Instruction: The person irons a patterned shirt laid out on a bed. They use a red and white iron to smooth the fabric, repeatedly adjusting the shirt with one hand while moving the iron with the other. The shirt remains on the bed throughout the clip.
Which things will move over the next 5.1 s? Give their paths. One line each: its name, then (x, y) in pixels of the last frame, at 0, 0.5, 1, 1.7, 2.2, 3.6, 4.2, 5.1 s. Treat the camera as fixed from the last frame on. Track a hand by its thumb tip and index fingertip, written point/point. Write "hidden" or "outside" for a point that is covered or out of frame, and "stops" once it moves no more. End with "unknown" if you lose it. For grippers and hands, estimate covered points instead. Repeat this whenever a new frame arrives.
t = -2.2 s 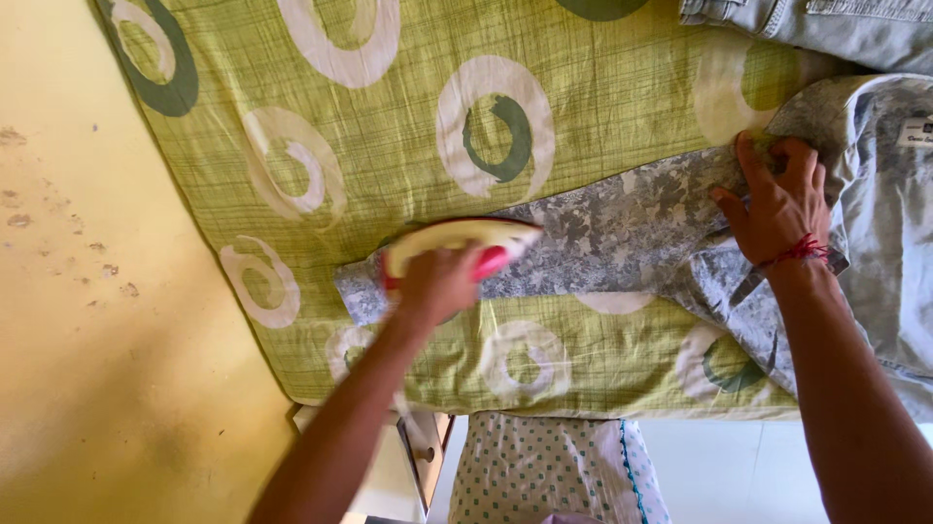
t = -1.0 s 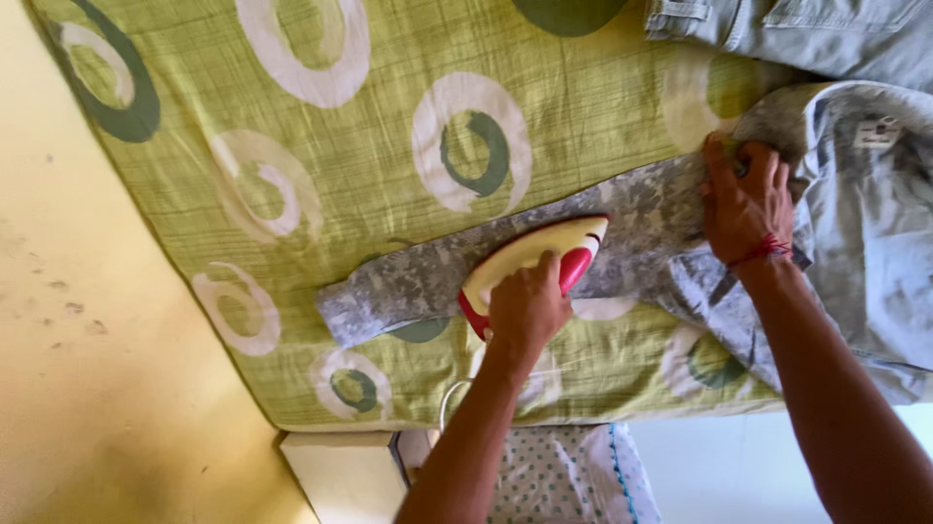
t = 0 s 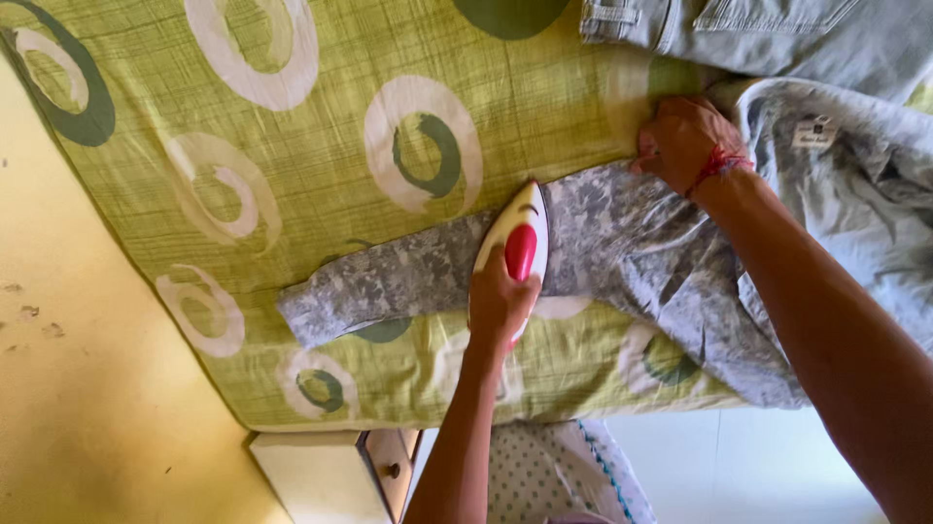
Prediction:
red and white iron: (512, 258) (538, 261) (546, 266) (571, 222) (587, 214) (515, 278) (460, 245) (531, 232)
grey patterned shirt: (685, 240) (691, 240) (683, 241) (687, 235) (697, 234) (686, 235) (683, 233) (710, 229)
left hand: (529, 288)/(514, 271) (557, 287)/(532, 258) (569, 282)/(550, 260) (599, 239)/(580, 221) (615, 232)/(591, 217) (527, 290)/(501, 277) (463, 249)/(443, 242) (555, 249)/(544, 226)
right hand: (631, 180)/(643, 162) (633, 170)/(648, 154) (637, 154)/(651, 147) (670, 146)/(662, 139) (679, 141)/(665, 138) (674, 140)/(667, 138) (670, 146)/(672, 146) (674, 149)/(685, 142)

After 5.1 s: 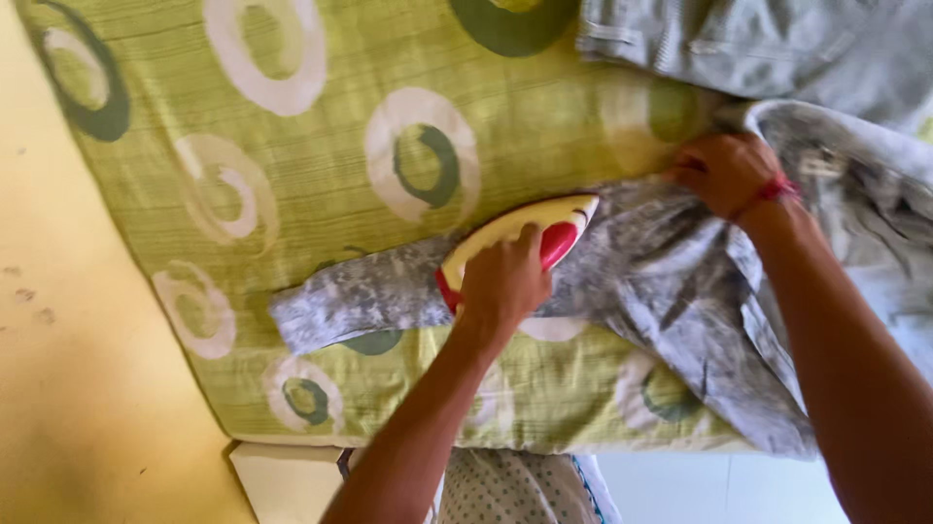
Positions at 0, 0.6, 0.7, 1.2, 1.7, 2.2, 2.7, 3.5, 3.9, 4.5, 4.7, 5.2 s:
red and white iron: (516, 249) (527, 211) (523, 221) (484, 271) (335, 282) (339, 276) (338, 280) (416, 260) (489, 240) (540, 217) (544, 220) (410, 280)
grey patterned shirt: (700, 255) (703, 246) (697, 247) (671, 250) (669, 251) (677, 256) (684, 254) (692, 254) (691, 252) (699, 257) (692, 262) (669, 252)
left hand: (540, 267)/(530, 244) (544, 231)/(545, 206) (547, 237)/(546, 213) (503, 287)/(502, 269) (349, 300)/(351, 272) (352, 298)/(351, 278) (349, 292)/(358, 266) (434, 285)/(432, 257) (507, 266)/(506, 238) (562, 239)/(560, 215) (576, 238)/(568, 207) (426, 303)/(426, 278)
right hand: (664, 173)/(676, 166) (664, 177)/(670, 164) (663, 175)/(670, 161) (671, 173)/(677, 164) (684, 184)/(694, 163) (658, 176)/(685, 178) (663, 169)/(684, 170) (637, 170)/(662, 169) (638, 170)/(664, 169) (669, 164)/(658, 165) stops

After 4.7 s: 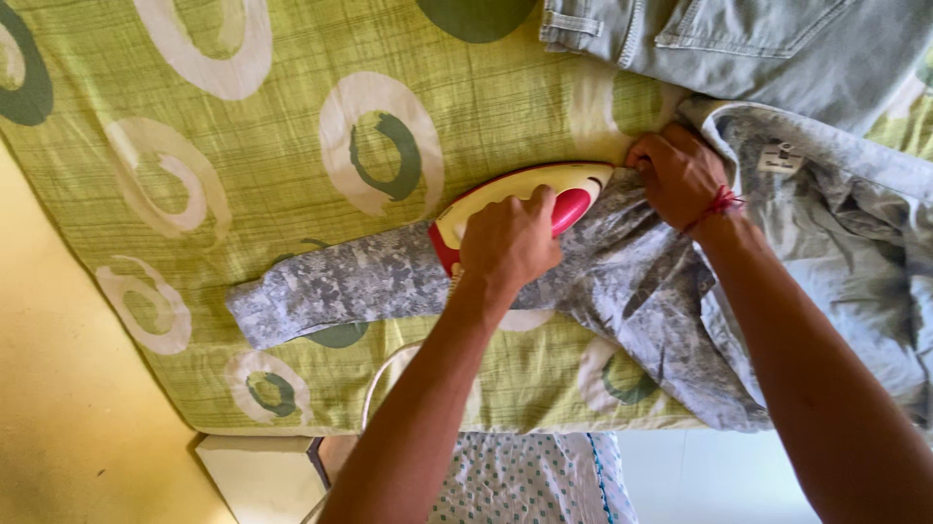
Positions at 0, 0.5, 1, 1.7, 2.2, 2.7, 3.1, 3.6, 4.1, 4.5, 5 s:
red and white iron: (519, 211) (383, 276) (347, 312) (419, 294) (435, 261) (496, 268) (514, 281) (545, 272) (550, 267) (590, 175) (577, 201)
grey patterned shirt: (671, 250) (648, 238) (593, 243) (610, 258) (630, 248) (679, 252) (684, 244) stops
left hand: (552, 229)/(544, 197) (400, 300)/(399, 273) (365, 341)/(371, 315) (444, 320)/(438, 296) (465, 261)/(436, 253) (534, 278)/(509, 261) (539, 292)/(516, 258) (567, 293)/(543, 258) (568, 286)/(544, 242) (607, 203)/(582, 175) (603, 219)/(585, 198)
right hand: (650, 148)/(642, 148) (651, 146)/(650, 149) (563, 221)/(598, 159) (563, 220)/(595, 153) (578, 288)/(581, 287) (605, 306)/(609, 334) (603, 306)/(609, 334) (603, 309)/(610, 340) (606, 304)/(615, 336) (610, 304)/(618, 333) (611, 304)/(624, 334)

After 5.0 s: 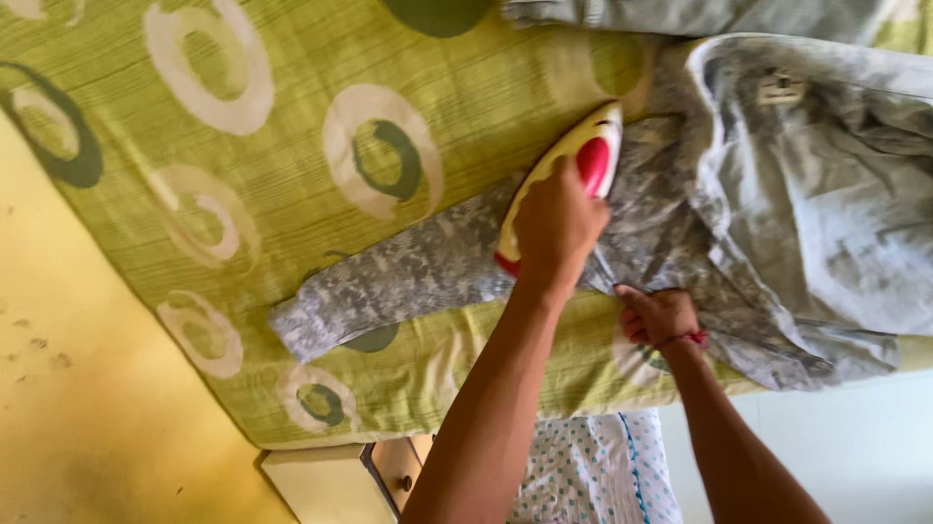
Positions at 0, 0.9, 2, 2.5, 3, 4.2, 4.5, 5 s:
red and white iron: (561, 186) (327, 282) (326, 335) (320, 349) (314, 333) (318, 326) (322, 326) (307, 321)
grey patterned shirt: (685, 215) (652, 213) (641, 201) (609, 203) hidden (666, 199) stops
left hand: (588, 201)/(568, 183) (336, 289)/(332, 265) (323, 336)/(315, 341) (337, 360)/(326, 356) (322, 338)/(314, 338) (320, 331)/(312, 332) (321, 331)/(318, 333) (303, 328)/(310, 332)
right hand: (618, 287)/(634, 315) (631, 281)/(638, 306) (664, 273)/(671, 302) (600, 125)/(631, 122) unknown

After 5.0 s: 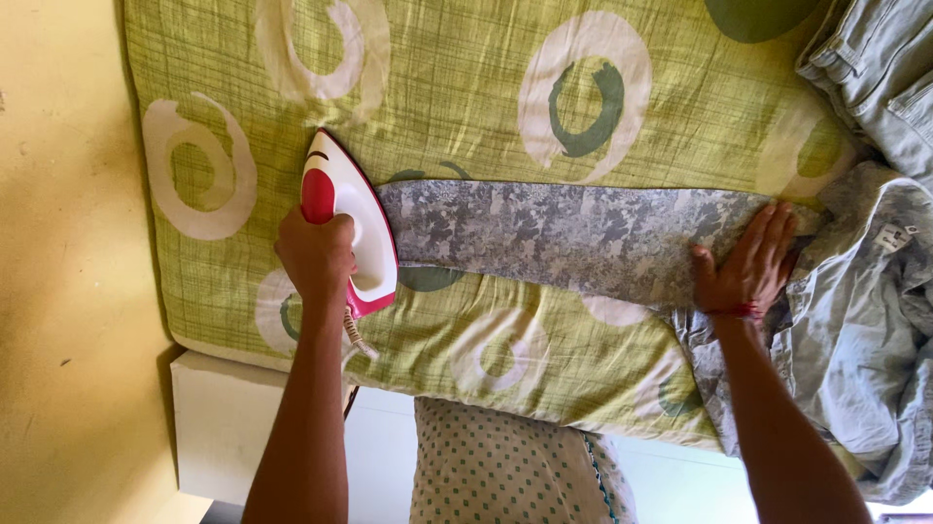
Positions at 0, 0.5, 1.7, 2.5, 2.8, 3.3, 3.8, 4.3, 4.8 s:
red and white iron: (345, 221) (386, 218) (588, 221) (564, 232) (509, 239) (590, 222) (650, 227) (579, 224) (618, 258)
left hand: (341, 228)/(338, 235) (392, 245)/(395, 214) (580, 238)/(584, 219) (588, 260)/(588, 235) (526, 271)/(524, 248) (615, 248)/(618, 224) (647, 254)/(654, 230) (593, 258)/(598, 242) (642, 280)/(645, 264)
right hand: (695, 244)/(773, 201) (729, 244)/(769, 197) (735, 245)/(760, 198) (716, 275)/(737, 204) (720, 294)/(787, 200) (708, 285)/(771, 194) (727, 293)/(798, 199) (724, 290)/(815, 189) (730, 286)/(823, 187)

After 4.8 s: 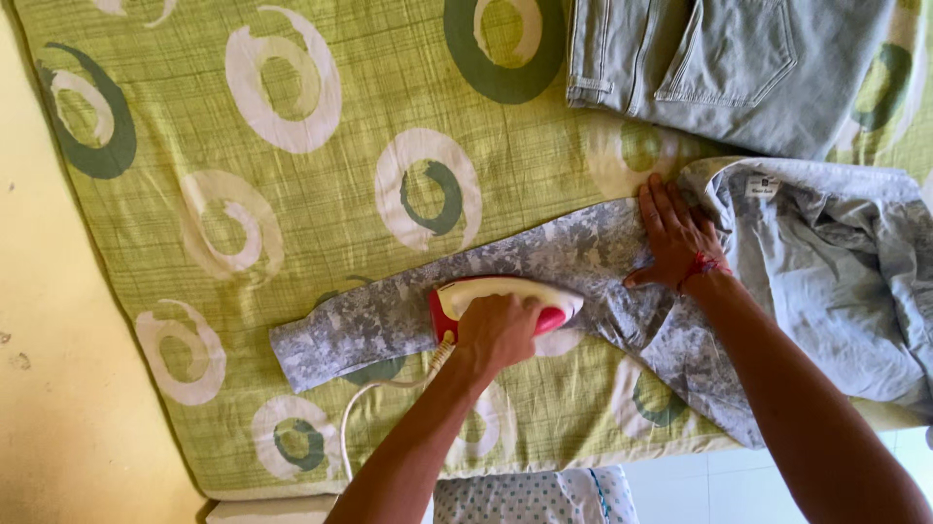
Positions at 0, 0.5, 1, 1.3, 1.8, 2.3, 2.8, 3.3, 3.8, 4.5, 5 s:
red and white iron: (503, 310) (497, 283) (464, 302) (525, 264) (499, 271) (560, 318) (580, 283) (585, 273) (570, 247) (392, 302) (543, 255)
left hand: (529, 320)/(529, 306) (523, 299)/(517, 284) (488, 319)/(482, 297) (553, 281)/(545, 266) (523, 284)/(513, 260) (589, 329)/(567, 310) (601, 290)/(582, 261) (603, 282)/(583, 253) (591, 255)/(581, 239) (406, 318)/(406, 290) (560, 282)/(559, 253)
right hand: (629, 291)/(645, 186) (624, 290)/(641, 188) (627, 292)/(645, 190) (630, 290)/(648, 185) (633, 289)/(650, 185) (648, 285)/(660, 181) (659, 282)/(653, 185) (658, 280)/(665, 176) (659, 281)/(661, 182) (650, 282)/(658, 182) (642, 286)/(652, 183)

